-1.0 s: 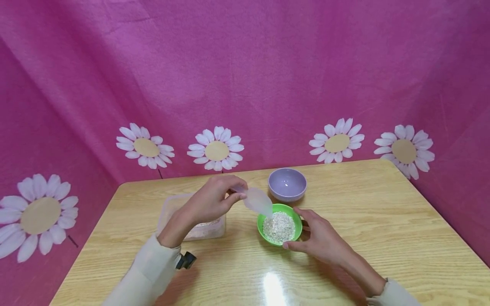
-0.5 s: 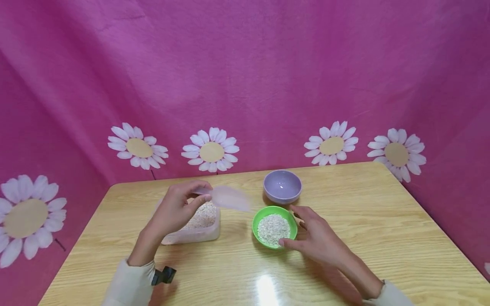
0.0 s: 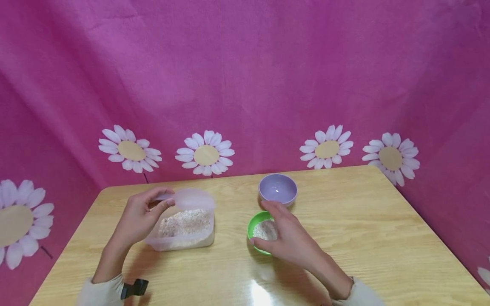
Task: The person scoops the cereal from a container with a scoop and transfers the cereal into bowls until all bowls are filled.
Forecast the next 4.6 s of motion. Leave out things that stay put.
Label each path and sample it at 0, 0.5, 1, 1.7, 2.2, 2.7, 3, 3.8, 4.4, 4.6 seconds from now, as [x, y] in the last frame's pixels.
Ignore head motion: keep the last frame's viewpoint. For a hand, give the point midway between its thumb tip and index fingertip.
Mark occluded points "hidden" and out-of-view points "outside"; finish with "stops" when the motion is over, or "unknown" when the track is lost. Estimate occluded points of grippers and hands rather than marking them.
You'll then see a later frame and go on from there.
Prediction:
translucent plastic scoop: [186, 198] [167, 202] [160, 206] [178, 211] [187, 215] [180, 212] [172, 210] [169, 202] [203, 187] [214, 184]
left hand: [181, 197] [162, 200] [158, 200] [177, 207] [184, 210] [174, 207] [163, 204] [160, 201] [195, 186] [206, 183]
right hand: [257, 217] [225, 220] [209, 219] [209, 215] [210, 215] [211, 214] [219, 208] [257, 197] [290, 189] [293, 187]

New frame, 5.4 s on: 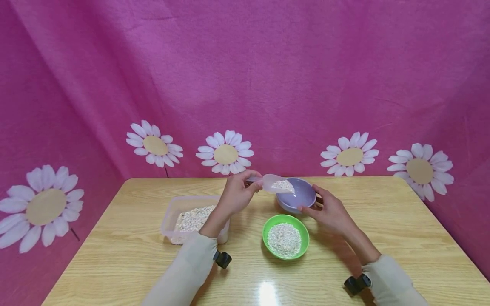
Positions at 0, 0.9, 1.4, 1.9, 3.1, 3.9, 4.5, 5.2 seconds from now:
translucent plastic scoop: [273, 184] [281, 171] [278, 173] [254, 174] [185, 202] [176, 215] [187, 221] [201, 221]
left hand: [265, 179] [278, 165] [274, 168] [248, 171] [180, 198] [176, 208] [186, 216] [202, 217]
right hand: [306, 194] [306, 194] [306, 193] [308, 192] [265, 209] [231, 218] stops

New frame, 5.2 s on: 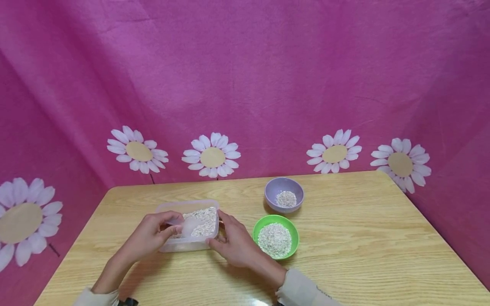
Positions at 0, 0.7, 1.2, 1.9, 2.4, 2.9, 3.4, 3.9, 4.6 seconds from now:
translucent plastic scoop: [189, 226] [178, 224] [165, 217] [183, 201] [214, 191] [246, 185] [261, 185] [267, 185] [262, 179]
left hand: [190, 222] [172, 219] [158, 215] [175, 200] [205, 189] [238, 181] [254, 181] [263, 178] [257, 175]
right hand: [217, 220] [221, 217] [232, 212] [263, 202] [288, 197] [298, 196] stops

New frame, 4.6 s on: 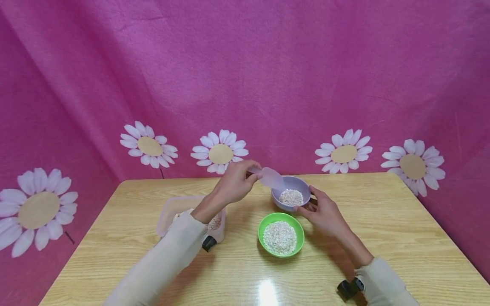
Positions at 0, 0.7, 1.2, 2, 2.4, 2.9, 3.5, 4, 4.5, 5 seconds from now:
translucent plastic scoop: [269, 177] [219, 185] [185, 201] [167, 212] [166, 217] [179, 222] [194, 222] [195, 221] [185, 213] [174, 207]
left hand: [264, 173] [212, 183] [180, 197] [165, 205] [166, 208] [178, 216] [194, 217] [194, 216] [177, 209] [165, 205]
right hand: [301, 194] [306, 189] [285, 197] [236, 213] [224, 218] [222, 216] [221, 216] [222, 217] [235, 211] [253, 205]

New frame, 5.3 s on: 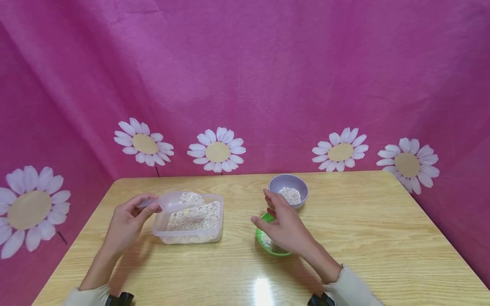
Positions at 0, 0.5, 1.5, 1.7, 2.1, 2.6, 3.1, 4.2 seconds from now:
translucent plastic scoop: [176, 201] [206, 185] [260, 176] [264, 179] [269, 183] [269, 177] [267, 175] [211, 190]
left hand: [166, 201] [197, 185] [252, 173] [257, 175] [263, 177] [266, 171] [264, 171] [203, 188]
right hand: [261, 201] [279, 195] [300, 190] [299, 190] [298, 190] [299, 191] [299, 191] [285, 198]

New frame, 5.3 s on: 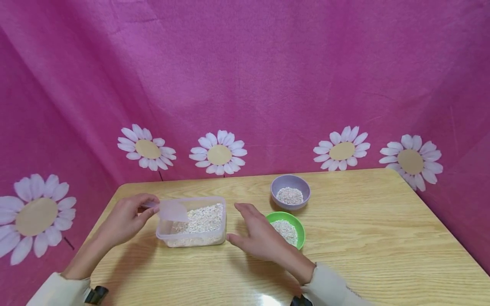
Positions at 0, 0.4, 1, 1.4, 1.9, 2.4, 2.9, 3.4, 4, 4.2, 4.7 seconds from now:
translucent plastic scoop: [170, 211] [171, 211] [182, 220] [195, 223] [199, 224] [198, 224] [199, 223] [187, 216] [177, 200] [185, 196] [216, 184]
left hand: [167, 204] [168, 203] [181, 214] [193, 218] [197, 218] [196, 218] [195, 219] [181, 212] [168, 200] [177, 195] [207, 185]
right hand: [235, 215] [228, 218] [224, 216] [222, 216] [223, 215] [223, 216] [223, 216] [226, 212] [241, 202] [250, 198] [281, 190]

